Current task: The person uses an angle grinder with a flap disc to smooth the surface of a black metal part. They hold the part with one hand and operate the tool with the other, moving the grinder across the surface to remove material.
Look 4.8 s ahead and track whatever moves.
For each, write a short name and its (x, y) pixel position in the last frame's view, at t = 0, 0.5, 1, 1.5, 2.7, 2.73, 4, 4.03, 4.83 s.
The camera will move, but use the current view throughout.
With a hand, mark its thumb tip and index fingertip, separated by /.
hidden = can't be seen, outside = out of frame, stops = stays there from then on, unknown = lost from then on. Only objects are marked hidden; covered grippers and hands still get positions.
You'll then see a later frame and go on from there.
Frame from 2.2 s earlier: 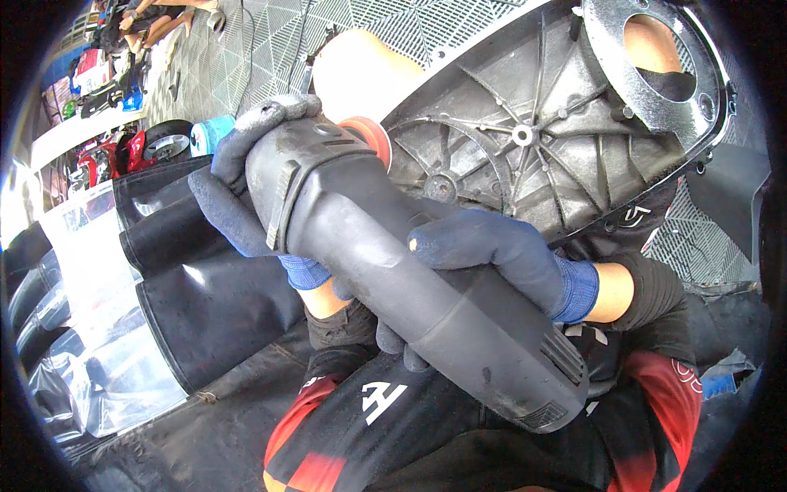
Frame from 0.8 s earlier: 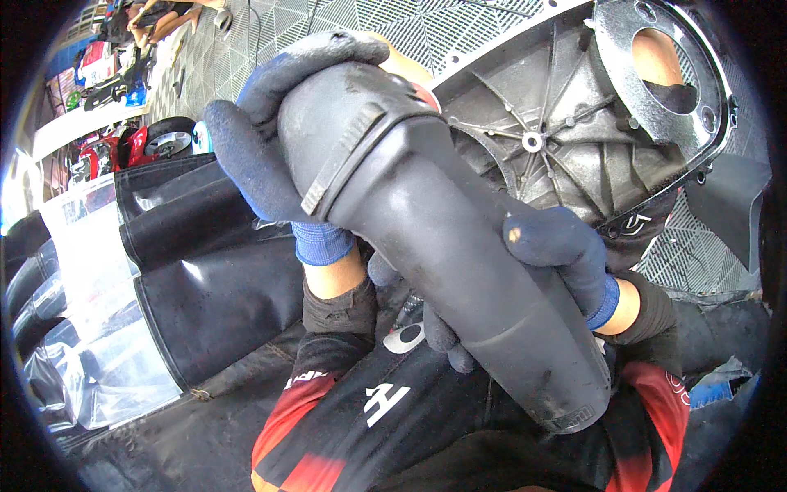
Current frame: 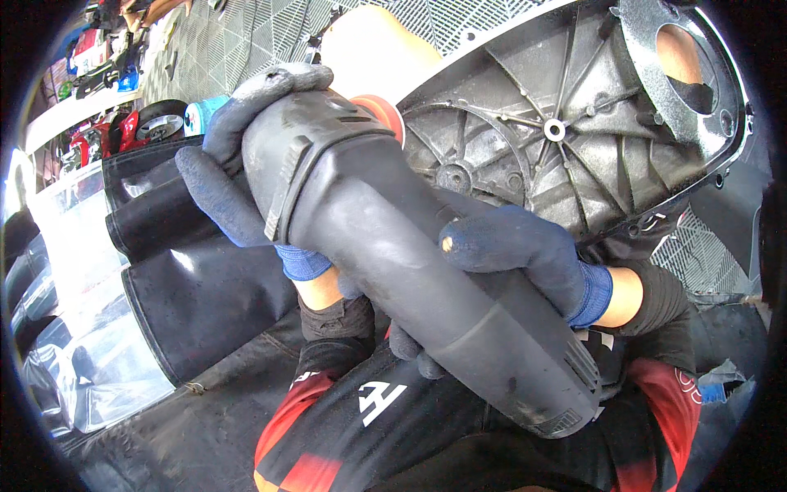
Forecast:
dark gray angle grinder with red disc: (408, 256) (404, 264) (407, 259) (395, 270) (403, 271) (403, 272) (402, 277) (407, 286) (397, 277)
left hand: (175, 177)/(262, 86) (181, 196)/(247, 110) (176, 188)/(255, 96) (181, 200)/(240, 124) (180, 205)/(236, 126) (181, 208)/(238, 127) (184, 230)/(236, 155) (182, 242)/(229, 163) (179, 232)/(228, 152)
right hand: (446, 245)/(382, 253) (433, 253)/(371, 258) (439, 243)/(384, 249) (406, 249)/(361, 271) (428, 253)/(373, 259) (427, 255)/(374, 260) (409, 272)/(363, 270) (409, 278)/(362, 272) (359, 233)/(353, 259)

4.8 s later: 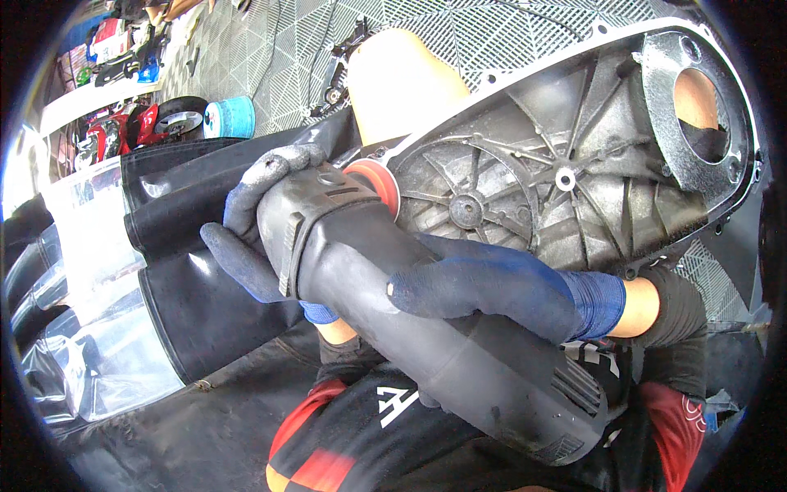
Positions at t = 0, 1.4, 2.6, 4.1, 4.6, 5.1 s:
left hand: (205, 244)/(258, 175) (208, 239)/(266, 168) (215, 240)/(274, 166) (217, 258)/(268, 192) (217, 256)/(269, 187) (213, 253)/(262, 186)
right hand: (390, 280)/(375, 286) (397, 273)/(363, 263) (417, 284)/(382, 274) (397, 294)/(381, 283) (402, 294)/(386, 292) (401, 286)/(380, 291)

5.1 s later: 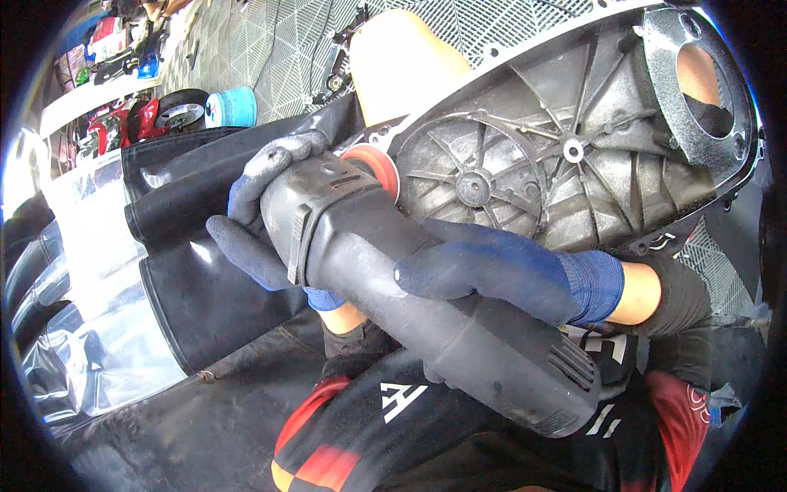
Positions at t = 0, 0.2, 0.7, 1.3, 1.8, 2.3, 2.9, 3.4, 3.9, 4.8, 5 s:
dark gray angle grinder with red disc: (416, 288) (415, 286) (415, 287) (419, 296) (423, 296) (424, 297) (422, 303) (424, 300) (422, 303) stops
left hand: (212, 239)/(259, 168) (210, 237)/(261, 163) (209, 237)/(262, 168) (218, 251)/(266, 177) (216, 245)/(261, 177) (218, 252)/(263, 182) (223, 266)/(267, 194) (223, 261)/(265, 189) (220, 269)/(261, 204) (232, 282)/(273, 210) (226, 274)/(268, 206)
right hand: (403, 264)/(382, 274) (412, 267)/(377, 278) (419, 273)/(372, 271) (406, 271)/(375, 285) (423, 286)/(388, 271) (416, 274)/(387, 270) (416, 290)/(384, 283) (419, 290)/(384, 286) (417, 290)/(377, 286) (430, 295)/(390, 290) (417, 287)/(388, 300)

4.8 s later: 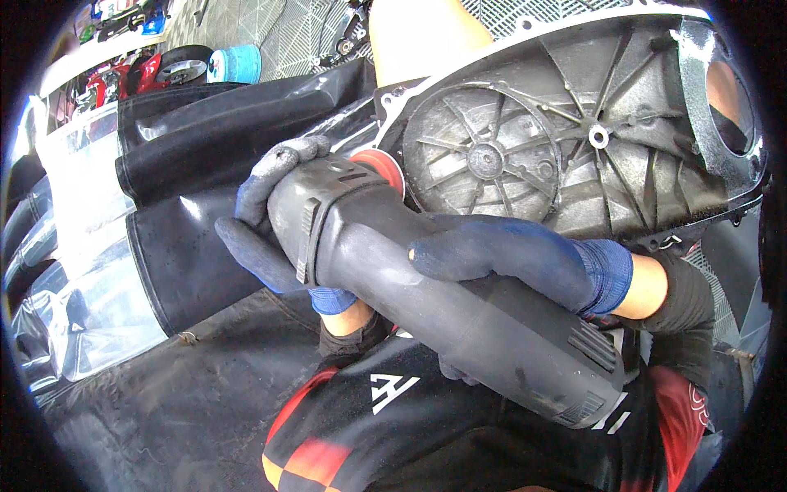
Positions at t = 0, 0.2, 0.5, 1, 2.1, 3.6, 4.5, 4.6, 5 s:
dark gray angle grinder with red disc: (430, 283) (428, 280) (427, 285) (418, 281) hidden (605, 39) (553, 1) outside outside
black ribbed metal engine cover: (590, 133) (590, 133) (590, 133) (590, 133) (586, 128) (477, 63) stops
left hand: (221, 238)/(273, 163) (216, 229)/(268, 158) (213, 236)/(268, 163) (208, 230)/(260, 156) (419, 139)/(378, 109) (518, 117)/(558, 33) (542, 75)/outside (537, 69)/outside (481, 61)/outside
right hand: (437, 266)/(391, 258) (426, 257)/(388, 269) (414, 255)/(390, 289) (398, 252)/(390, 277) unknown

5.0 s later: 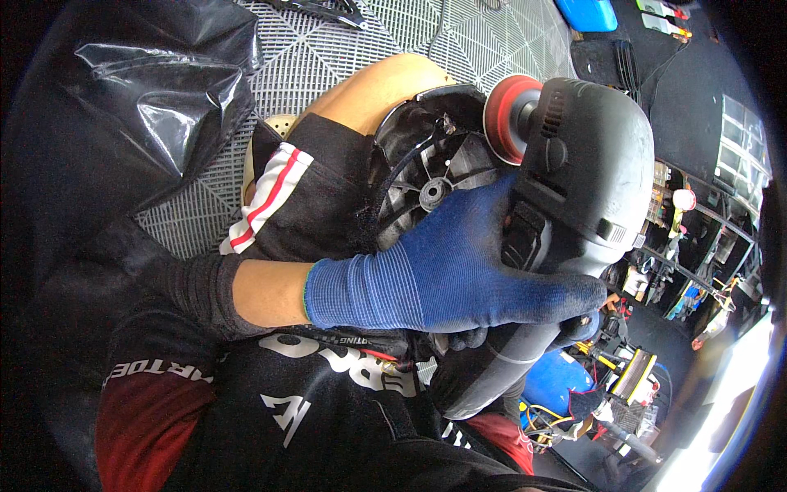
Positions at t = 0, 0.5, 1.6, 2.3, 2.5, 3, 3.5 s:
dark gray angle grinder with red disc: (559, 234) (559, 245) (564, 237) (565, 217) (561, 211) (566, 226) (565, 214)
left hand: (574, 316)/(582, 223) (586, 311)/(578, 234) (585, 305)/(589, 232) (585, 299)/(588, 210) (581, 301)/(589, 199) (589, 299)/(590, 219) (594, 286)/(586, 203)
right hand: (594, 284)/(525, 220) (595, 280)/(528, 213) (597, 276)/(536, 199) (593, 271)/(538, 191) (593, 271)/(537, 190) (593, 273)/(539, 185) (589, 275)/(540, 183)

